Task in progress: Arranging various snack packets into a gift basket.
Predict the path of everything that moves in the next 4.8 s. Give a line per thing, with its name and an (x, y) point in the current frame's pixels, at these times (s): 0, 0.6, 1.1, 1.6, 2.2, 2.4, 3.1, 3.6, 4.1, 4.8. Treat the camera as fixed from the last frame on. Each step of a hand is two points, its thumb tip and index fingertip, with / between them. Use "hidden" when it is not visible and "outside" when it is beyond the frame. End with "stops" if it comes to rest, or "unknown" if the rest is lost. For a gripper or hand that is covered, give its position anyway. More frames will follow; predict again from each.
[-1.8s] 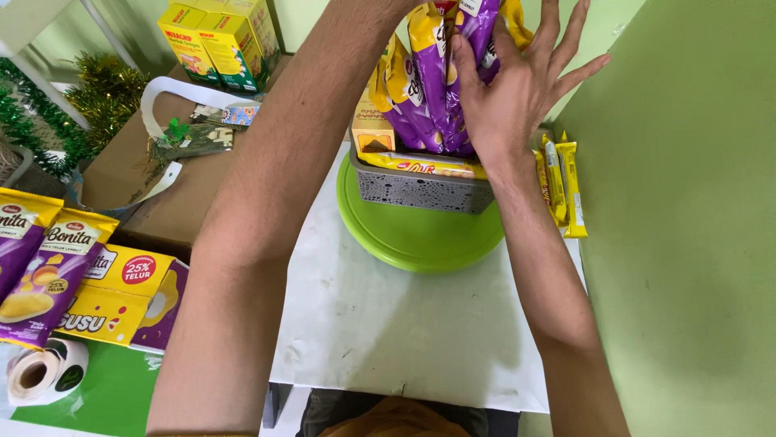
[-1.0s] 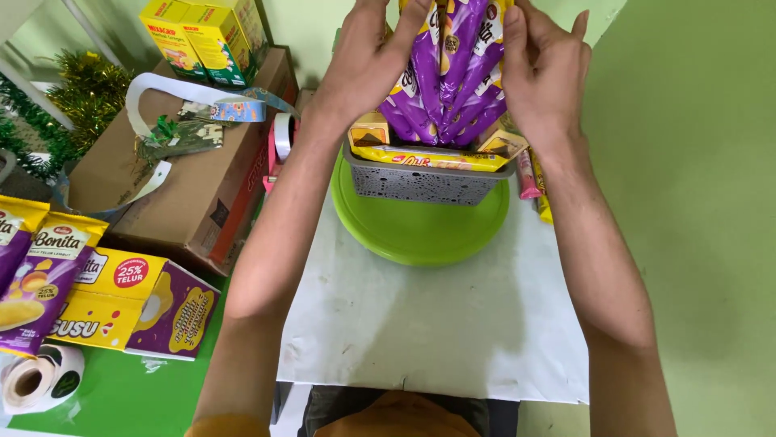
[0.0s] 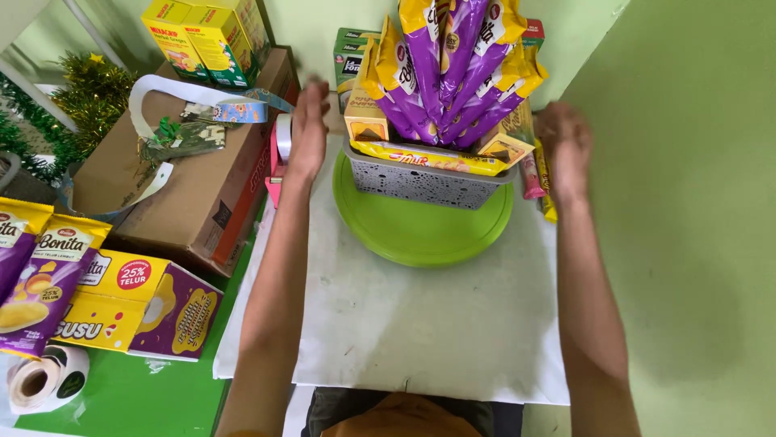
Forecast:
left hand: (310, 87)/(319, 74) (333, 146)/(330, 139) (329, 154)/(333, 146) (334, 164)/(334, 142) (336, 153)/(334, 145) (340, 161)/(331, 141) (333, 152)/(330, 144) (340, 153)/(335, 145) (339, 154)/(335, 145) (337, 165)/(336, 144)
right hand: (551, 112)/(544, 113) (521, 154)/(507, 144) (509, 153)/(492, 149) (513, 154)/(495, 152) (508, 156)/(490, 150) (510, 156)/(494, 152) (511, 157)/(496, 154) (511, 157)/(493, 152) (510, 156)/(492, 150) (510, 159)/(495, 158)

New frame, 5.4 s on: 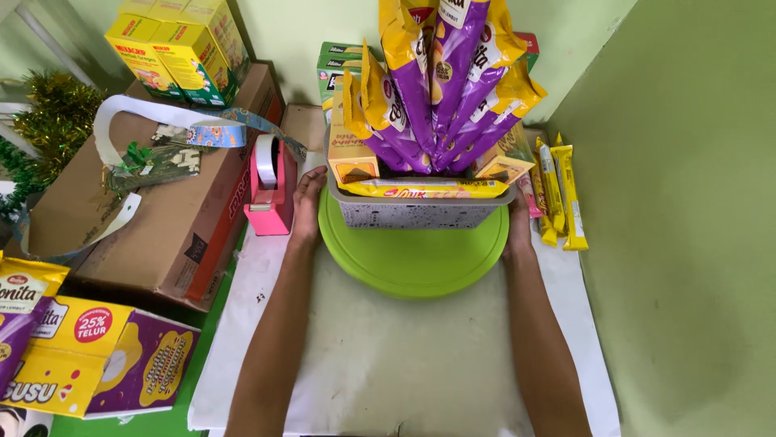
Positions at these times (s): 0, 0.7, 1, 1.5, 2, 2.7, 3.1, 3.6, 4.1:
green round turntable: (413, 242) (412, 239) (413, 239) (400, 244) (395, 247) (407, 241) (409, 241) (407, 229) (407, 229)
right hand: (504, 179)/(486, 172) (506, 180)/(488, 175) (544, 161)/(532, 157) (420, 196)/(414, 178) (386, 213)/(390, 187) (480, 182)/(478, 161) (606, 155)/(600, 145) (588, 155)/(581, 147) (574, 158)/(564, 153)

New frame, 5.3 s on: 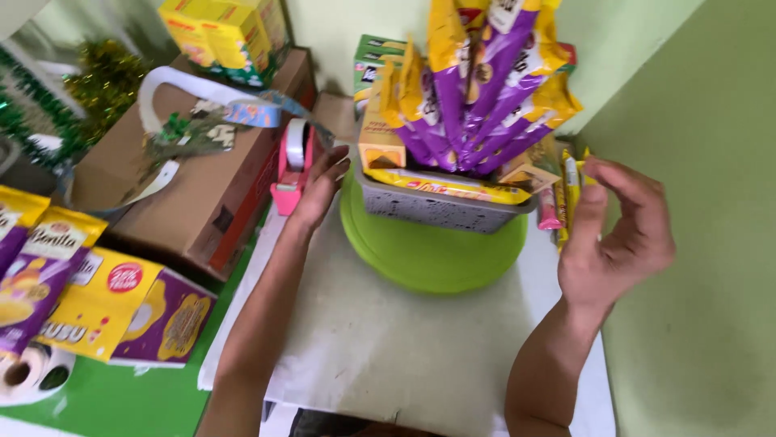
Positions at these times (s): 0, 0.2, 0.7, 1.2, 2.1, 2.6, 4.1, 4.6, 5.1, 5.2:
blue printed ribbon with white back: (198, 85) (198, 85) (223, 57) (213, 99) (191, 68) (189, 84) hidden hidden (74, 24) (92, 28)
left hand: (346, 164)/(347, 148) (353, 163)/(361, 143) (217, 64)/(227, 40) (206, 109)/(210, 98) (203, 92)/(190, 78) (196, 84)/(203, 77) unknown
right hand: (597, 183)/(601, 169) (515, 192)/(527, 170) (247, 96)/(234, 83) (240, 117)/(255, 112) (207, 67)/(208, 63) (199, 56)/(203, 67) (206, 100)/(209, 84) (189, 140)/(180, 123) (130, 65)/(136, 69) (157, 64)/(149, 61)

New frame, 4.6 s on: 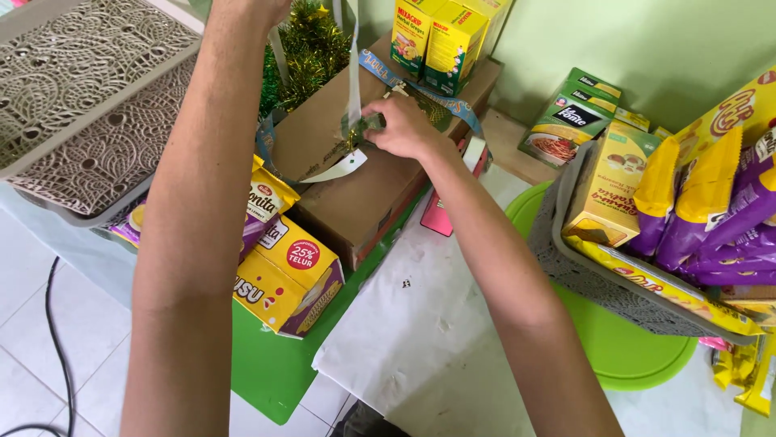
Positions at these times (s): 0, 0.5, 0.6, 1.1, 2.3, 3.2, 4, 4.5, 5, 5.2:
blue printed ribbon with white back: hidden (359, 28) (369, 33) (384, 40) (407, 27) (406, 31) (411, 28) (429, 1) (492, 14) (523, 20)
small shiny green ornament: (360, 125) (372, 122) (375, 121) (392, 117) (392, 117) (367, 78) (334, 87) (331, 97) stops
right hand: (365, 135)/(361, 115) (355, 58)/(357, 62) (375, 61)/(368, 55) (395, 46)/(391, 57) (412, 40)/(409, 51) (417, 37)/(411, 45) (431, 31)/(428, 38) outside unknown

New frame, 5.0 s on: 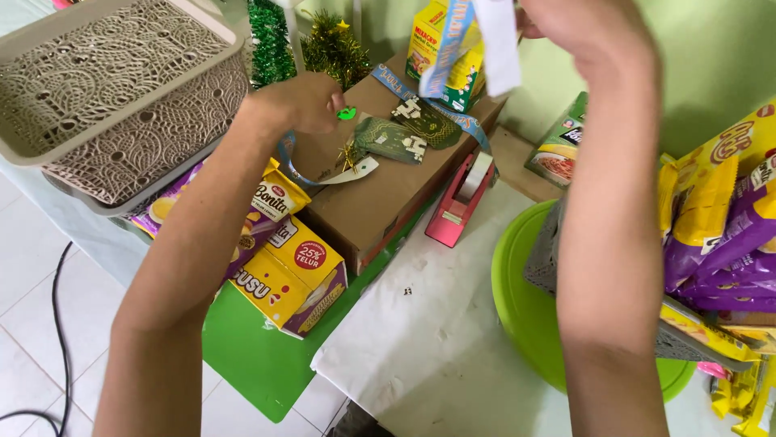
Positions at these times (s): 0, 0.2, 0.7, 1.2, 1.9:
blue printed ribbon with white back: (508, 34) (537, 41) (486, 161) (444, 229) (440, 233)
blue printed ribbon with punched white end: (321, 182) (321, 182) (330, 179) (332, 175) (335, 175)
left hand: (326, 122)/(337, 116) (358, 160)/(346, 140) (341, 132)/(361, 128) (350, 123)/(362, 117) (339, 104)/(340, 117)

